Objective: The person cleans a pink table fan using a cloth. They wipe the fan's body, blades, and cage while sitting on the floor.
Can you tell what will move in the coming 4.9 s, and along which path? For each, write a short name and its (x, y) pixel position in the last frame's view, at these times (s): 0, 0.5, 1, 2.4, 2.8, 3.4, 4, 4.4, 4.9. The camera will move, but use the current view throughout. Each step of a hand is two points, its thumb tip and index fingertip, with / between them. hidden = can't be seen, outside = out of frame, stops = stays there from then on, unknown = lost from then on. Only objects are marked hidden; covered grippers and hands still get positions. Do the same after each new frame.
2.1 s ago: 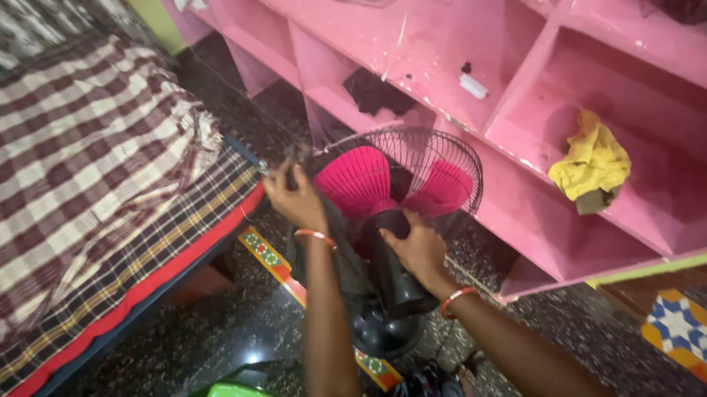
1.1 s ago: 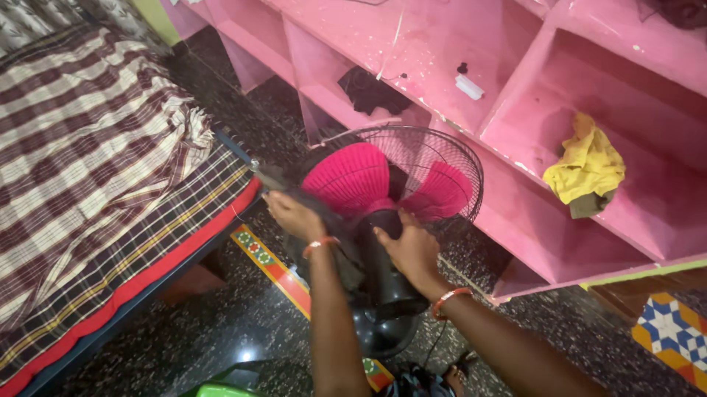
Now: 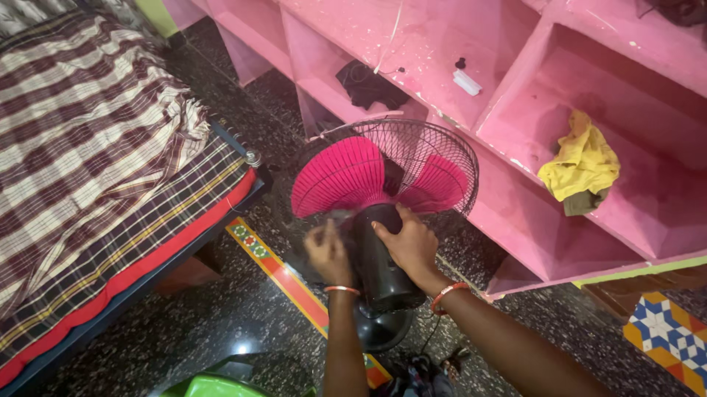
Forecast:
dark grey cloth: (307, 254) (319, 262) (314, 269) (324, 271) (305, 274) (316, 266) (310, 249) (296, 252) (296, 265)
left hand: (336, 233)/(332, 221) (273, 232)/(265, 230) (332, 244)/(324, 243) (299, 270)/(298, 266) (321, 252)/(312, 254) (339, 234)/(333, 221) (276, 213)/(268, 208) (284, 199)/(280, 193) (336, 213)/(339, 200)

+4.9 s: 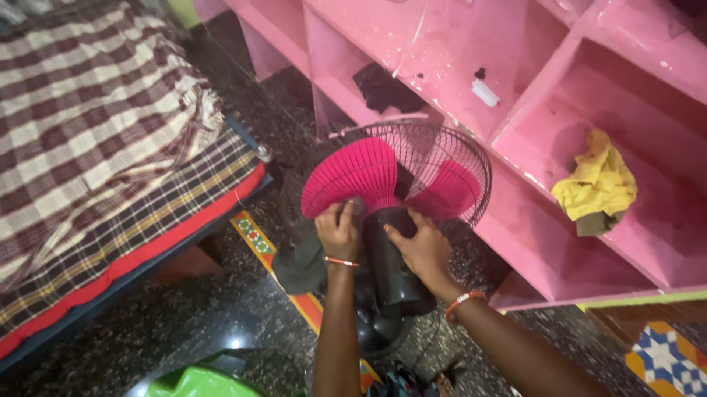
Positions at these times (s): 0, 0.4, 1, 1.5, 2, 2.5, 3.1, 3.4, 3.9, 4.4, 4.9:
dark grey cloth: (303, 262) (320, 235) (346, 213) (326, 272) (348, 250) (350, 265) (450, 306) (491, 268) (483, 222) (456, 191) (443, 196)
left hand: (346, 212)/(350, 199) (347, 179)/(350, 159) (337, 152)/(342, 131) (353, 247)/(357, 230) (355, 237)/(359, 222) (369, 258)/(365, 249) (457, 304)/(458, 298) (454, 269)/(446, 257) (431, 246)/(384, 216) (428, 245)/(382, 217) (425, 243)/(381, 217)
right hand: (385, 228)/(411, 206) (386, 225)/(412, 206) (382, 230)/(407, 209) (384, 228)/(409, 207) (383, 229)/(408, 209) (391, 227)/(417, 208) (449, 306)/(457, 286) (522, 206)/(523, 197) (406, 161)/(420, 134) (410, 187)/(405, 165) (411, 196)/(398, 185)

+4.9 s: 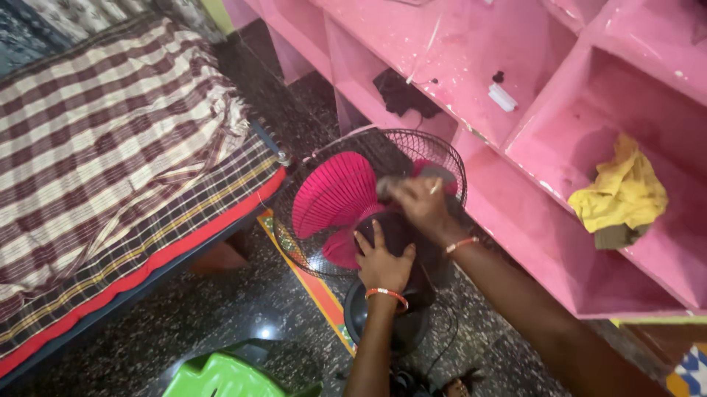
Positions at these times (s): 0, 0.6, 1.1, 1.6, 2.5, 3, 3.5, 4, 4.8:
black table fan with pink blades: (381, 224) (377, 222) (377, 224) (378, 224) (380, 226) (386, 227) (390, 241) (390, 241) (378, 227)
dark grey cloth: (436, 204) (411, 217) (403, 205) (396, 187) (366, 186) (428, 229) (468, 286) (461, 340) (310, 268)
left hand: (416, 250)/(374, 222) (419, 248)/(375, 220) (418, 248)/(376, 220) (420, 249)/(371, 221) (420, 249)/(359, 227) (420, 253)/(382, 221) (456, 264)/(448, 255) (486, 354)/(448, 317) (296, 261)/(280, 250)
right hand: (405, 203)/(390, 191) (389, 192)/(374, 184) (377, 181)/(358, 174) (358, 180)/(339, 167) (364, 222)/(335, 211) (429, 236)/(427, 221) (457, 247)/(448, 242) (447, 312)/(440, 311) (357, 257)/(392, 206)

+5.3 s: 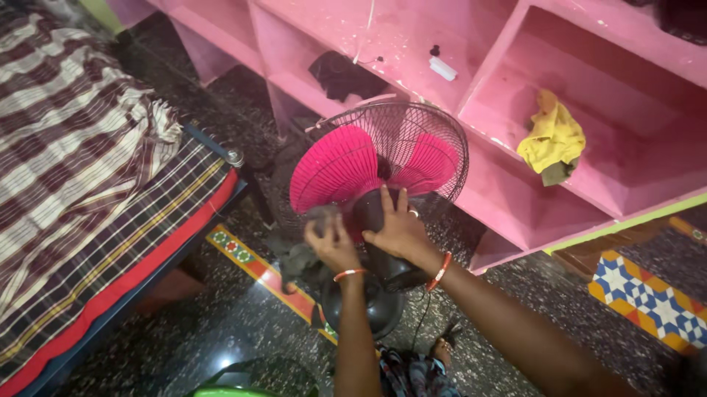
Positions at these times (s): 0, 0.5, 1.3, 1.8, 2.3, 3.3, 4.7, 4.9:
dark grey cloth: (304, 248) (307, 242) (316, 259) (308, 256) (320, 266) (330, 255) (345, 225) (356, 244)
left hand: (339, 219)/(329, 211) (265, 209)/(260, 208) (264, 229)/(258, 230) (348, 230)/(343, 229) (286, 255)/(289, 250) (349, 225)/(346, 212) (327, 173)/(323, 151) (349, 211)/(357, 196)

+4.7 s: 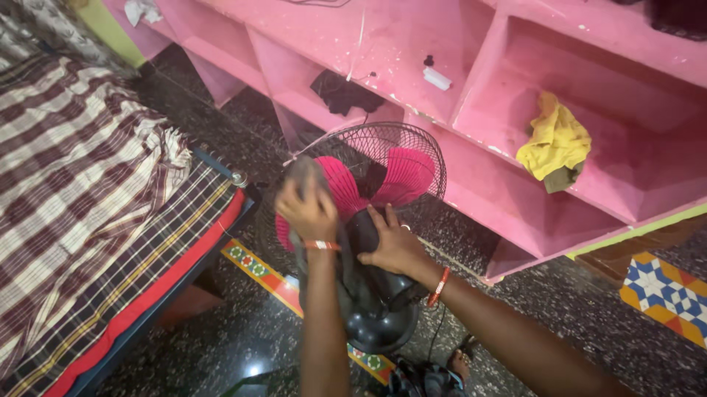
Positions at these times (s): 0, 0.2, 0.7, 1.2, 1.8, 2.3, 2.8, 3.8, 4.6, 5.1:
dark grey cloth: (337, 243) (352, 259) (342, 248) (337, 231) (351, 255) (354, 259) (353, 270) (304, 259) (295, 276) (333, 273)
left hand: (318, 192)/(311, 172) (344, 227)/(350, 211) (325, 195)/(327, 170) (314, 171)/(315, 148) (350, 216)/(357, 194) (357, 213)/(370, 189) (340, 240)/(347, 216) (315, 223)/(302, 208) (298, 260)/(299, 263) (342, 256)/(344, 255)

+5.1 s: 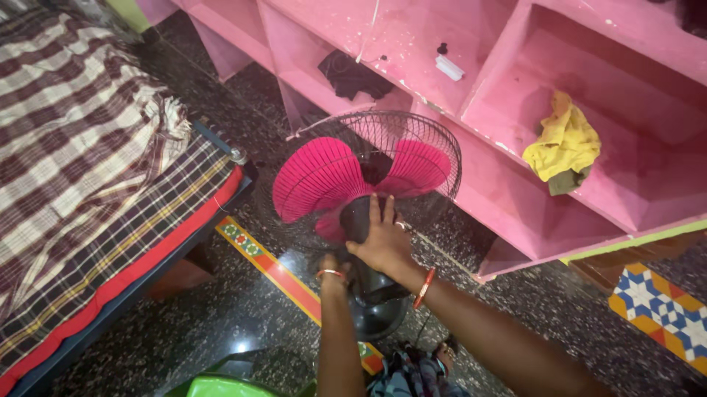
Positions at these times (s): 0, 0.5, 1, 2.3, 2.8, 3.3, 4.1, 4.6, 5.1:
black table fan with pink blades: (366, 207) (367, 209) (370, 213) (396, 215) (392, 208) (404, 218) (399, 210) (375, 212) (368, 218)
dark grey cloth: (331, 261) (330, 236) (336, 219) (467, 263) (435, 241) (504, 225) (476, 254) (441, 303) hidden
left hand: (342, 245)/(344, 244) (332, 228)/(338, 231) (345, 224)/(336, 228) (441, 250)/(438, 238) (418, 240)/(365, 212) (397, 267)/(372, 217) (411, 227)/(380, 218) (340, 184)/(337, 143) (320, 206)/(305, 166)
right hand: (350, 248)/(379, 194) (350, 250)/(379, 195) (351, 249)/(380, 196) (485, 209)/(483, 202) (429, 222)/(427, 211) (481, 156)/(470, 147) (455, 271)/(455, 264) (374, 297)/(381, 290) (370, 273)/(379, 262)

